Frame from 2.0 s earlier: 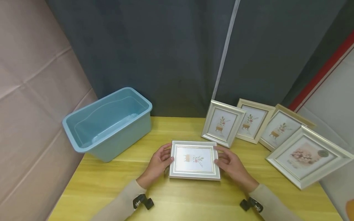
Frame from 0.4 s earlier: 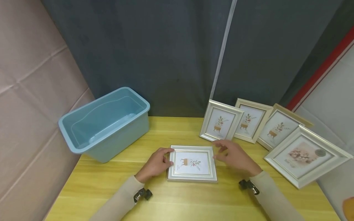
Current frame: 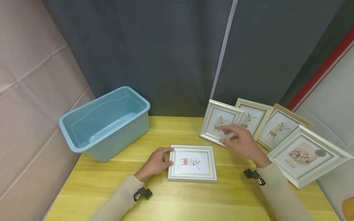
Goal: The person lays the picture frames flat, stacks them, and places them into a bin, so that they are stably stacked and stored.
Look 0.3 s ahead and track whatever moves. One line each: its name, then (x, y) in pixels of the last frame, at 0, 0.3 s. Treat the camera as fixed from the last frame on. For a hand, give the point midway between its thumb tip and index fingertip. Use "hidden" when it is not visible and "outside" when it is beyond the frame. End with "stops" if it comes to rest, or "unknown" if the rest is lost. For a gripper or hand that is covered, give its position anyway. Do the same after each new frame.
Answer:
right hand: (221, 135) (231, 121)

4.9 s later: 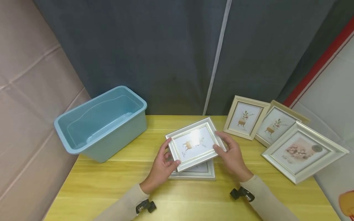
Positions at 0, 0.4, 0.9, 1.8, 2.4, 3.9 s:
white picture frame with deer print: (195, 144) (190, 146) (190, 151) (189, 157) stops
left hand: (175, 150) (168, 147) (169, 149) (169, 153) (171, 156) (171, 158)
right hand: (216, 140) (212, 143) (209, 153) (208, 158) (209, 159) (248, 138)

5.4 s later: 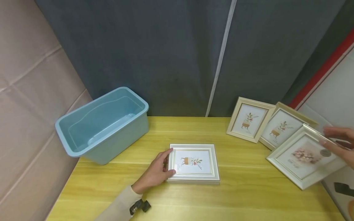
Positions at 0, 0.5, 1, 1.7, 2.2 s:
white picture frame with pink flower print: (306, 156) (308, 157) (302, 160) (288, 156) (270, 150)
right hand: (327, 132) (322, 142) (318, 151) (312, 144) (295, 140)

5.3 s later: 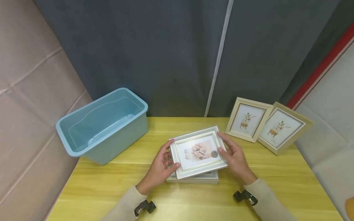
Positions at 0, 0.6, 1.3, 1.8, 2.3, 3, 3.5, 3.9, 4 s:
white picture frame with pink flower print: (199, 152) (194, 154) (191, 158) stops
left hand: (176, 152) (170, 149) (169, 149) (169, 151) (170, 151) (172, 154) stops
right hand: (219, 142) (214, 146) (211, 154) (212, 156) (212, 157) (220, 147) (231, 133) (239, 124) (241, 121)

